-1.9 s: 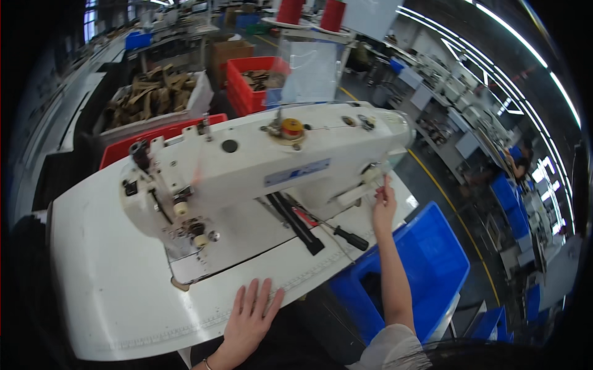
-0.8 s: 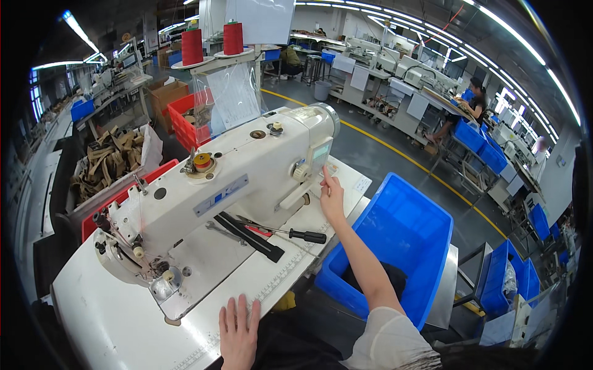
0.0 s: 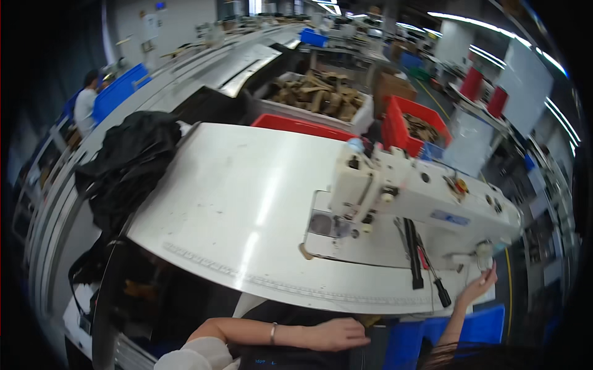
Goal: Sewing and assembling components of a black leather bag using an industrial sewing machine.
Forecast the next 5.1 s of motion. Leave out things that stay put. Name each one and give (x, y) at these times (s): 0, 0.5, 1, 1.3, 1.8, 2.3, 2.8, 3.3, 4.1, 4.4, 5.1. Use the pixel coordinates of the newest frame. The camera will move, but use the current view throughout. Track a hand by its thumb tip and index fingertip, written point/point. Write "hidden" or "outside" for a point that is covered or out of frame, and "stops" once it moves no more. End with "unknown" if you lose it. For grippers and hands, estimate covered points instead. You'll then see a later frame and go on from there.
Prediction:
black fabric bag lining with white label: hidden hidden hidden hidden (136, 146) (135, 149) (64, 158) (91, 162) (253, 254) (246, 263) (290, 254)
left hand: (352, 342)/(365, 335) (336, 337)/(341, 327) (253, 309)/(250, 312) (126, 188)/(128, 190) (145, 146)/(144, 139) (136, 158)/(136, 143) (45, 137)/(48, 133) (77, 130)/(84, 118) (269, 221)/(282, 211) (283, 217)/(284, 215) (318, 214)/(326, 206)
right hand: (486, 272)/(494, 262) (357, 303)/(344, 297) (275, 294)/(258, 283) (269, 301)/(258, 290) (220, 258)/(200, 238) (156, 157)/(153, 150) (169, 159)/(165, 155) (123, 192)/(132, 152) (286, 262)/(275, 243) (271, 276)/(263, 257) (321, 281)/(311, 263)

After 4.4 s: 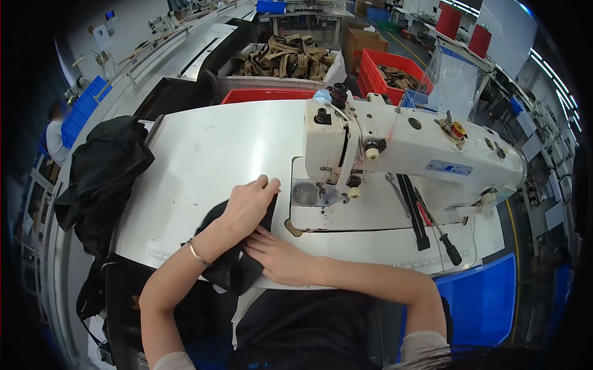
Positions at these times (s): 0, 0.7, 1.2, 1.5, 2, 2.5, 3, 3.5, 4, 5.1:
black fabric bag lining with white label: (237, 250) (282, 231) (273, 221) (284, 211) (284, 211) (284, 211) (284, 211) (284, 211) (284, 211) (275, 194)
black zipper strip: (413, 213) (413, 213) (413, 213) (420, 225) (421, 225) (371, 263) (319, 277) (312, 293) (290, 306) (343, 238)
left hand: (267, 192)/(268, 188) (307, 181)/(315, 170) (307, 175)/(317, 165) (279, 189)/(282, 182) (347, 303)/(360, 294) (367, 248)/(385, 254) (315, 273)/(320, 271) (315, 301)/(316, 291) (155, 267)/(158, 265) (297, 243)/(303, 219)
right hand: (267, 259)/(254, 239) (322, 255)/(308, 237) (325, 253)/(309, 238) (410, 197)/(412, 192) (409, 174)/(411, 165) (367, 308)/(371, 289) (319, 308)/(337, 279) (324, 306)/(331, 296) (460, 285)/(459, 280) (348, 238)/(339, 220)

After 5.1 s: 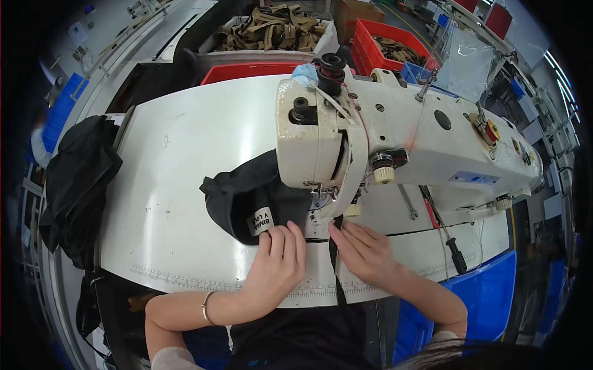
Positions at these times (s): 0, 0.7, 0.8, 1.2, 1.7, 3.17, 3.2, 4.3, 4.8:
black fabric bag lining with white label: (252, 199) (221, 186) (220, 181) (216, 182) (211, 184) (211, 193) (211, 194) (227, 178) (212, 176)
black zipper strip: (335, 264) (316, 246) (316, 247) (312, 252) (310, 258) (313, 251) (312, 252) (319, 257) (317, 251)
left hand: (283, 253)/(289, 226) (284, 233)/(294, 220) (280, 231)/(292, 216) (277, 242)/(292, 222) (277, 244)/(294, 224) (288, 245)/(301, 229) (288, 245)/(302, 229) (288, 227)/(301, 214) (285, 231)/(298, 219)
right hand: (343, 246)/(332, 227) (335, 246)/(327, 234) (335, 249)/(326, 240) (321, 252)/(319, 251) (315, 262)/(312, 243) (317, 252)/(313, 243) (319, 251)/(314, 243) (319, 233)/(314, 230) (321, 246)/(312, 231)

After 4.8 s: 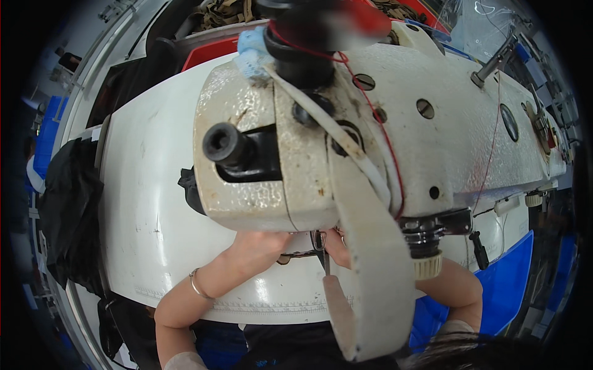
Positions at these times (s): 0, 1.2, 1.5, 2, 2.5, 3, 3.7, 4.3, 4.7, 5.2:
black fabric bag lining with white label: (190, 191) (205, 201) (199, 227) (221, 252) (214, 252) (218, 253) (210, 206) (234, 205) (256, 248) (241, 259)
black zipper strip: (323, 259) (322, 277) hidden hidden hidden hidden (321, 273) (318, 261) (326, 266) (318, 264)
left hand: (285, 237)/(298, 223) (277, 241)/(284, 228) (284, 250)/(297, 239) (281, 264)/(294, 251) (280, 270)/(297, 252) (284, 256)/(297, 246) (285, 232)/(294, 219) (232, 245)/(217, 246) (298, 312)/(292, 310) (251, 300)/(256, 294)
right hand: (328, 250)/(316, 234) (336, 252)/(332, 245) (334, 261)/(336, 255) (337, 267)/(341, 265) (335, 269)/(336, 262) (336, 268)/(337, 260) (324, 244)/(312, 241) (335, 313)/(321, 302) (332, 314)/(329, 297) (331, 330)/(318, 314)

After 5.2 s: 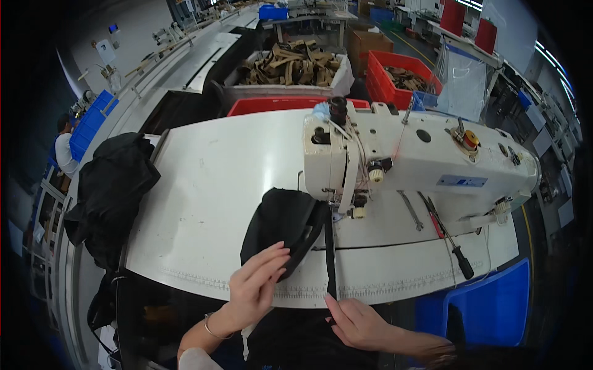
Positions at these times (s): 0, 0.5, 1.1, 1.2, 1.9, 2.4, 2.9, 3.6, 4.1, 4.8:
black fabric bag lining with white label: (281, 231) (284, 226) (293, 209) (290, 242) (288, 227) (274, 219) (294, 249) (291, 227) (294, 251) (293, 253)
black zipper strip: (331, 257) (331, 259) (334, 261) (328, 263) (327, 266) (327, 262) (330, 268) stops
left hand: (278, 269)/(285, 259) (266, 254)/(269, 249) (276, 250)/(285, 242) (293, 304)/(303, 294) (274, 267)/(279, 262) (245, 218)/(254, 217) (309, 307)/(317, 300) (281, 280)/(293, 269) (310, 307)/(319, 302) (313, 309)/(323, 301)
right hand: (334, 323)/(327, 295) (337, 323)/(336, 307) (340, 327)/(334, 313) (339, 327)/(333, 314) (336, 329)/(332, 315) (341, 328)/(335, 313) stops

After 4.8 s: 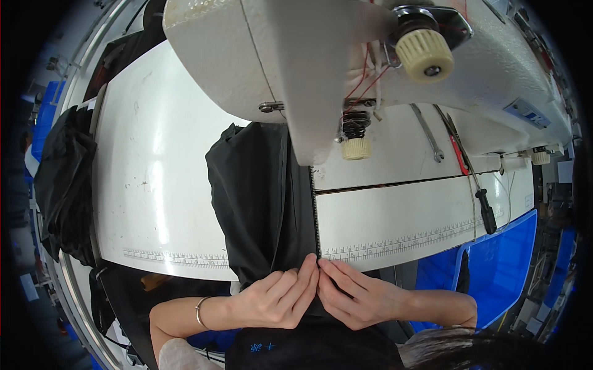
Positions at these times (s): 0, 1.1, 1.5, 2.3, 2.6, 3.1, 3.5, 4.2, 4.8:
black fabric bag lining with white label: (259, 202) (262, 189) (301, 194) hidden hidden (222, 172) (218, 174) (211, 177) (169, 192)
black zipper strip: (315, 220) (324, 248) (320, 214) hidden hidden (321, 195) (322, 196) (276, 255) (294, 225)
left hand: (296, 278)/(308, 267) (290, 230)/(304, 201) (284, 183)/(296, 167) (271, 197)/(286, 179) (275, 195)/(294, 179) (271, 197)/(291, 173) (272, 167)/(280, 159) (262, 230)/(277, 216) (258, 197)/(242, 148)

